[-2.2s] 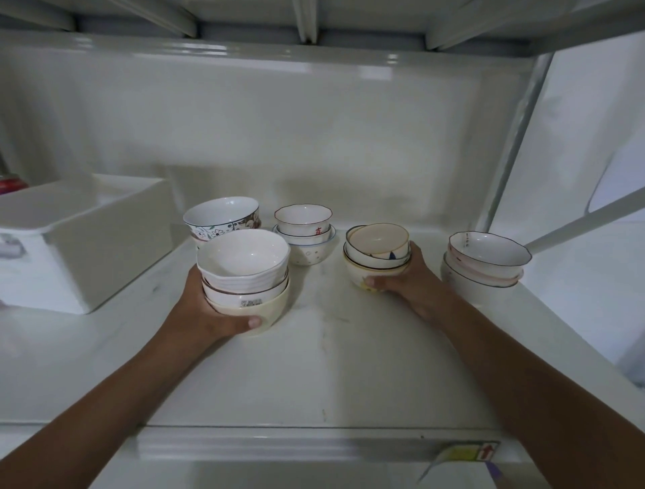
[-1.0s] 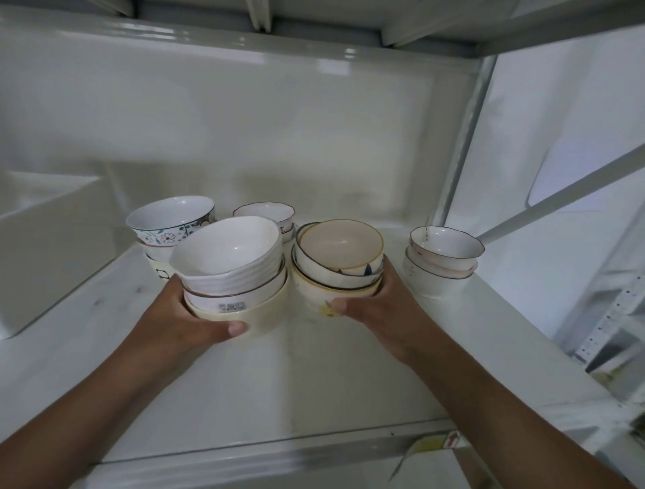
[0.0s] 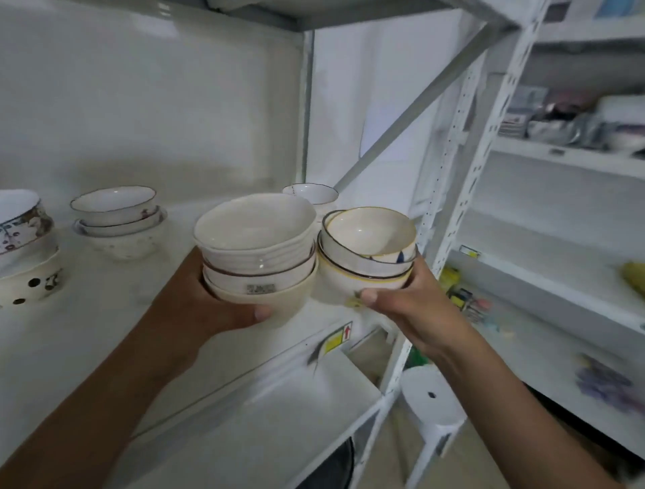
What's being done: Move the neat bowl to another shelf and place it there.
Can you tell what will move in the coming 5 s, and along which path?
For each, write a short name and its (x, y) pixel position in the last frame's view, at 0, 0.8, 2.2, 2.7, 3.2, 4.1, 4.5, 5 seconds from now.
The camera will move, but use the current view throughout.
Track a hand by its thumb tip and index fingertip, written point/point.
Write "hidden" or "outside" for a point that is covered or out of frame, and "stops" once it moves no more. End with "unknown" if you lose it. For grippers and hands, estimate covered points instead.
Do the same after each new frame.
bowl stack with white ribbed top bowl: (258, 257) (541, 254) (558, 205) (556, 215) (539, 222) (523, 232) stops
beige bowl stack with blue leaf marks: (367, 254) outside (643, 215) (615, 220) (581, 228) (556, 233) stops
left hand: (272, 326)/(263, 247) (558, 299)/(523, 249) (569, 222)/(544, 206) (562, 238)/(546, 216) (549, 239)/(528, 224) (526, 250)/(515, 232) (529, 247)/(514, 231) (527, 249)/(508, 237)
right hand: (358, 305)/(367, 244) outside/(644, 272) (612, 247)/(644, 233) (590, 248)/(611, 235) (563, 251)/(574, 241) (548, 260)/(555, 243) (551, 258)/(556, 246) (548, 260)/(553, 250)

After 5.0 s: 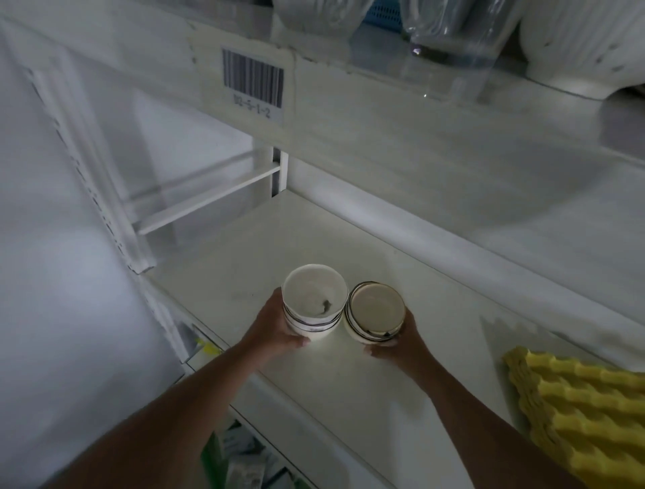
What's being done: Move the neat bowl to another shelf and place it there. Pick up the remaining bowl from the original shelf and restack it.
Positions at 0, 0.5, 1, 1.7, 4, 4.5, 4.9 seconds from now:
beige bowl stack with blue leaf marks: (375, 313) (374, 335) (374, 335) hidden hidden hidden hidden
left hand: (312, 348)/(296, 295) (220, 326)/(244, 291) (31, 393)/(46, 333) unknown
right hand: (363, 360)/(386, 312) (402, 315)/(408, 309) (258, 328)/(277, 301) outside unknown

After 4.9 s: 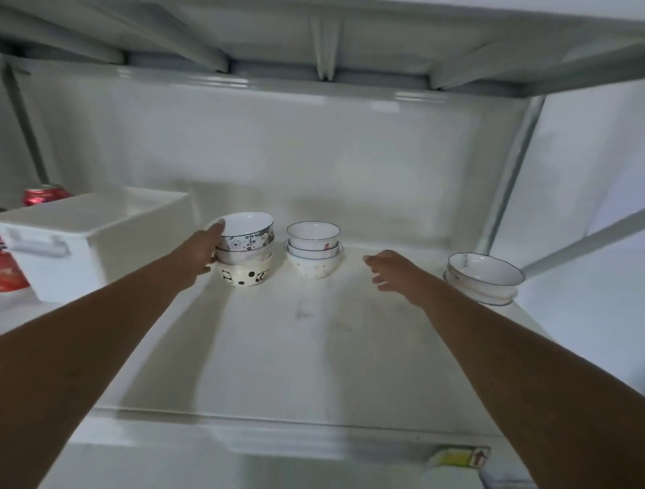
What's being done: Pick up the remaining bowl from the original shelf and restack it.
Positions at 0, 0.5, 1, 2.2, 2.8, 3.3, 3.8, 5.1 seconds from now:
white bowl with dark floral pattern: (245, 231) (245, 231) (242, 230) (489, 249) (476, 233) (387, 244) (377, 271) (370, 270)
small scalloped bowl with red motif: (485, 273) (485, 273) (485, 273) (485, 273) (485, 273) (485, 273) (485, 273) (387, 229)
left hand: (222, 221)/(225, 239) (218, 227)/(218, 235) (219, 225)/(222, 233) (228, 239)/(233, 243) (223, 251)/(228, 247) (226, 249)/(234, 247) (226, 246)/(229, 242) (230, 241)/(233, 241)
right hand: (363, 259)/(369, 267) (348, 239)/(351, 244) (266, 235)/(267, 242) (534, 257)/(527, 261) (518, 240)/(512, 247) (421, 254)/(414, 250) (407, 267)/(406, 269) (389, 228)/(398, 242)

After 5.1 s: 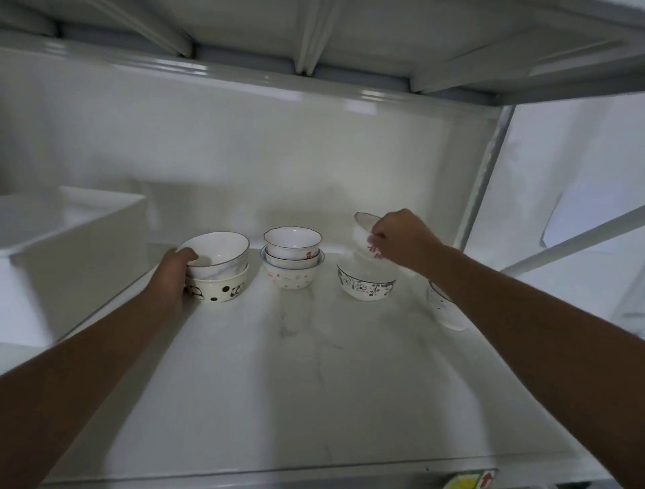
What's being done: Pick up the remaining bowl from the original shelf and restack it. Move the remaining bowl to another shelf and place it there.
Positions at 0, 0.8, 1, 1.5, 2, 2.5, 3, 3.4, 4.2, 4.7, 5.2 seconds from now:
panda bowl and marbled bowl stack: (216, 267) (216, 267) (213, 267) (215, 266) (216, 265) (217, 266) (214, 271) (214, 265) (286, 255) (458, 289) outside
three-bowl stack with blue-rimmed bottom bowl: (292, 257) (292, 257) (292, 257) (292, 257) (292, 252) (286, 258) (285, 263) (291, 258) (382, 266) (625, 337) outside
small scalloped bowl with red motif: (373, 236) (357, 263) (354, 264) (367, 265) stops
left hand: (198, 252)/(202, 251) (214, 255)/(215, 248) (220, 287)/(217, 251) (232, 290)/(221, 254) (233, 288)/(217, 253) (232, 292)/(224, 253) (226, 299)/(223, 256) (222, 292)/(224, 250) (282, 290)/(300, 242) (469, 336)/(472, 273) outside
right hand: (375, 236)/(386, 250) (357, 268)/(375, 280) (354, 257)/(370, 275) (293, 286)/(317, 268) (270, 271)/(323, 246) (269, 280)/(300, 251) (274, 292)/(287, 255) (279, 283)/(294, 250) (368, 297)/(380, 256) (597, 370)/(602, 315) outside

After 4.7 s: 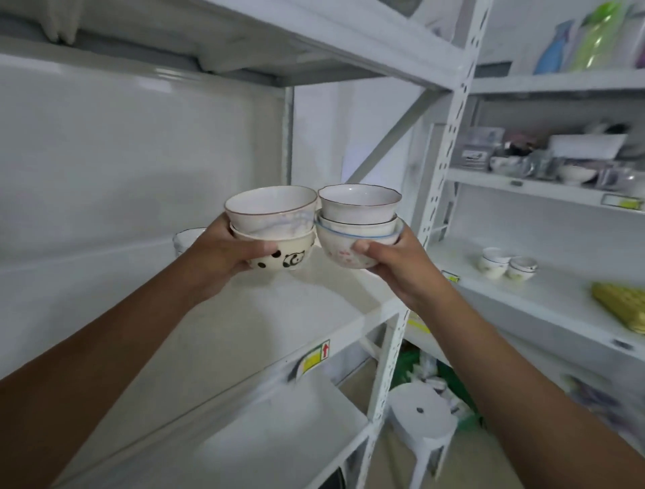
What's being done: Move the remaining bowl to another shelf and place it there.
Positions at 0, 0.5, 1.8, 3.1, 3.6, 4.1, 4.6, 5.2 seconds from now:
panda bowl and marbled bowl stack: (272, 227) (439, 230) (576, 226) (577, 235) (553, 255) (547, 266) stops
three-bowl stack with blue-rimmed bottom bowl: (359, 225) (532, 238) outside (631, 238) (597, 255) (584, 268) (583, 277) (581, 274)
left hand: (281, 252)/(280, 214) (445, 253)/(434, 221) (584, 239)/(569, 222) (579, 248)/(563, 233) (553, 271)/(541, 255) (548, 283)/(534, 267) (549, 289)/(529, 275) (553, 287)/(529, 274)
right hand: (353, 248)/(351, 218) (516, 261)/(512, 232) (638, 249)/outside (613, 258)/(623, 251) (583, 281)/(599, 267) (573, 294)/(583, 278) (574, 302)/(583, 288) (569, 301)/(577, 286)

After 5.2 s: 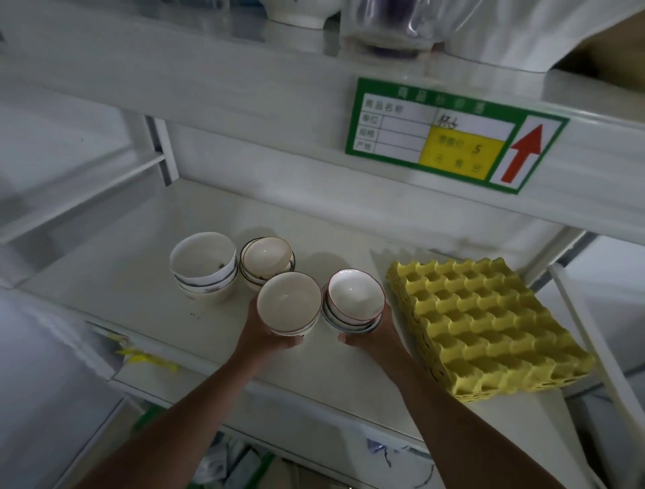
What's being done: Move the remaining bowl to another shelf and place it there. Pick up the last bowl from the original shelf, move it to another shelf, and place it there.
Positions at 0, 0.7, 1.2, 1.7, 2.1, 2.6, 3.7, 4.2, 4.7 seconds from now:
left hand: (302, 342)/(272, 295) (268, 337)/(255, 310) (150, 353)/(149, 315) outside unknown
right hand: (342, 343)/(359, 294) (367, 320)/(388, 289) (332, 279)/(330, 262) (56, 422)/(79, 369) unknown

